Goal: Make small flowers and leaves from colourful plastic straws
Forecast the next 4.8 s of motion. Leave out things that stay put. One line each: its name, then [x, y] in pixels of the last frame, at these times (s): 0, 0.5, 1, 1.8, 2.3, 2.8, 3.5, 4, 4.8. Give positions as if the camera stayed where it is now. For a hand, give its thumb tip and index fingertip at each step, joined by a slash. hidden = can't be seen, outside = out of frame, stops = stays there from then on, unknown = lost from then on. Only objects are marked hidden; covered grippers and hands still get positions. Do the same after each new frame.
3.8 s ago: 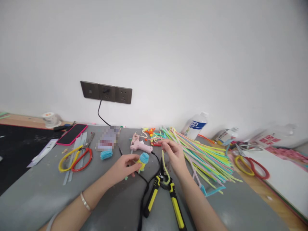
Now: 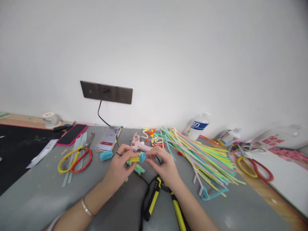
yellow and blue pipe-cleaner flower: [138, 158] [135, 153] [141, 155] [147, 157] [147, 163] stops
bent blue pipe cleaner: [211, 196] [211, 196] [210, 197] [182, 166] [173, 145] [160, 169] [152, 157] stops
short orange pipe-cleaner piece: hidden hidden hidden hidden hidden hidden [154, 131] [160, 122] hidden
left hand: [132, 157]/[139, 156] [133, 155]/[135, 151] [139, 157]/[140, 155] [144, 159]/[147, 155] [145, 163]/[147, 162] [147, 164]/[150, 156] [140, 157]/[138, 166] stops
right hand: [146, 158]/[146, 156] [169, 141]/[166, 138] [197, 177]/[201, 180] [180, 161]/[187, 171] [176, 143]/[174, 145] [160, 162]/[160, 168] [158, 134]/[157, 134] [163, 127]/[161, 126] [166, 122]/[165, 122]

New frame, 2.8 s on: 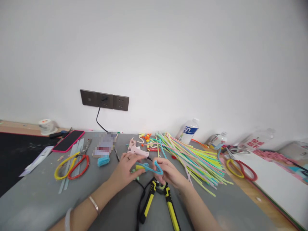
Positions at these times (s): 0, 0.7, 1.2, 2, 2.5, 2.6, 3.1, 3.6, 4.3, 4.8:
bent blue pipe cleaner: [154, 169] [147, 160] [147, 160] [147, 160] [147, 160] [147, 160] [147, 160] [147, 160] [147, 160] [153, 159]
blue pipe cleaner: hidden hidden hidden hidden hidden hidden [157, 130] [165, 130] [168, 160] [168, 160]
short orange pipe-cleaner piece: hidden [150, 136] [155, 128] hidden hidden hidden hidden hidden hidden hidden
left hand: [142, 168]/[145, 159] [136, 161]/[134, 169] [137, 160]/[135, 169] [138, 161]/[135, 170] [138, 161]/[135, 170] [138, 162]/[134, 170] [138, 161]/[135, 171] [137, 159]/[137, 165] [137, 162]/[139, 167] [139, 163]/[142, 167]
right hand: [154, 164]/[155, 170] [154, 139]/[152, 139] [158, 132]/[156, 132] [160, 127]/[159, 128] [153, 142]/[151, 144] [153, 142]/[151, 143] [156, 125]/[156, 129] [169, 116]/[166, 124] [151, 142]/[148, 147] [148, 164]/[154, 166]

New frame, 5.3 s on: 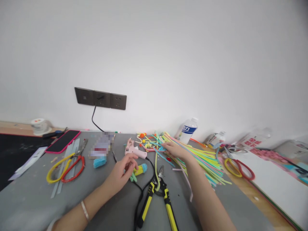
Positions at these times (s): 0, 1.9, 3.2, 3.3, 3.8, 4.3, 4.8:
blue pipe cleaner: [167, 161] hidden [164, 161] [165, 158] [140, 157] [141, 147] [144, 151]
left hand: [134, 163]/[138, 159] [133, 164]/[137, 162] [135, 161]/[136, 160] [136, 161]/[136, 159] [132, 157]/[131, 158] [130, 154]/[128, 155] [130, 158]/[129, 160]

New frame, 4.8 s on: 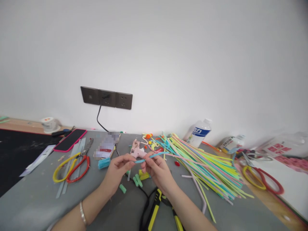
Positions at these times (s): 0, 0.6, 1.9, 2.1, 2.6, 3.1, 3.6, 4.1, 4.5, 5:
blue pipe cleaner: [151, 157] [142, 147] [157, 164] [154, 156] [154, 157] [144, 157] [152, 167] [152, 158] [154, 159] [151, 158]
left hand: [135, 162]/[134, 163] [125, 152]/[124, 153] [139, 163]/[137, 166] [140, 165]/[137, 171] [140, 165]/[138, 171] [142, 177]/[140, 182] [138, 161]/[134, 167] [140, 167]/[137, 172] [138, 160]/[138, 166] [142, 168]/[137, 177]
right hand: [147, 158]/[145, 160] [145, 165]/[151, 174] [143, 164]/[144, 166] [143, 163]/[144, 166] [145, 162]/[147, 164] [141, 166]/[144, 170] [142, 165]/[145, 167] [144, 163]/[144, 165] [147, 160]/[148, 161] [143, 163]/[143, 166]

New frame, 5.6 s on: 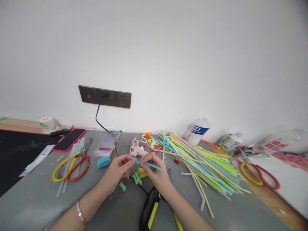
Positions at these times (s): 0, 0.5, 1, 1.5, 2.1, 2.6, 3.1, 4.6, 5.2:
blue pipe cleaner: [150, 164] [150, 160] [149, 159] [146, 165] [147, 159] [147, 161] [141, 161] [145, 179] [140, 174]
left hand: [137, 160]/[134, 166] [138, 162]/[136, 168] [140, 166]/[133, 172] [138, 160]/[134, 167] [140, 165]/[135, 172] [139, 163]/[137, 169] [137, 159]/[132, 167] [134, 167]/[134, 174] [140, 175]/[136, 179]
right hand: [141, 163]/[143, 164] [143, 160]/[145, 161] [142, 163]/[142, 163] [142, 163]/[145, 164] [143, 162]/[141, 163] [144, 161]/[146, 162] [145, 161]/[145, 162] [138, 167]/[138, 172] [138, 169]/[140, 171]

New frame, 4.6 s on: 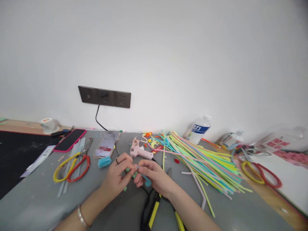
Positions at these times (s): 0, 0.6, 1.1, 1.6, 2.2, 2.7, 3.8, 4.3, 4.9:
blue pipe cleaner: [145, 178] [141, 174] [139, 168] [135, 177] [141, 167] [144, 171] [138, 166] [144, 168] [137, 162]
left hand: [134, 167]/[134, 173] [141, 175]/[137, 179] [139, 168]/[135, 176] [136, 161]/[133, 169] [138, 165]/[132, 172] [137, 168]/[133, 174] [136, 160]/[136, 166] [136, 165]/[136, 170] [133, 158]/[131, 165]
right hand: [139, 167]/[139, 171] [138, 168]/[141, 171] [140, 165]/[140, 163] [135, 169]/[137, 171] [139, 166]/[140, 170] [139, 169]/[139, 174] [138, 166]/[137, 172] [139, 165]/[138, 171] [139, 163]/[140, 170]

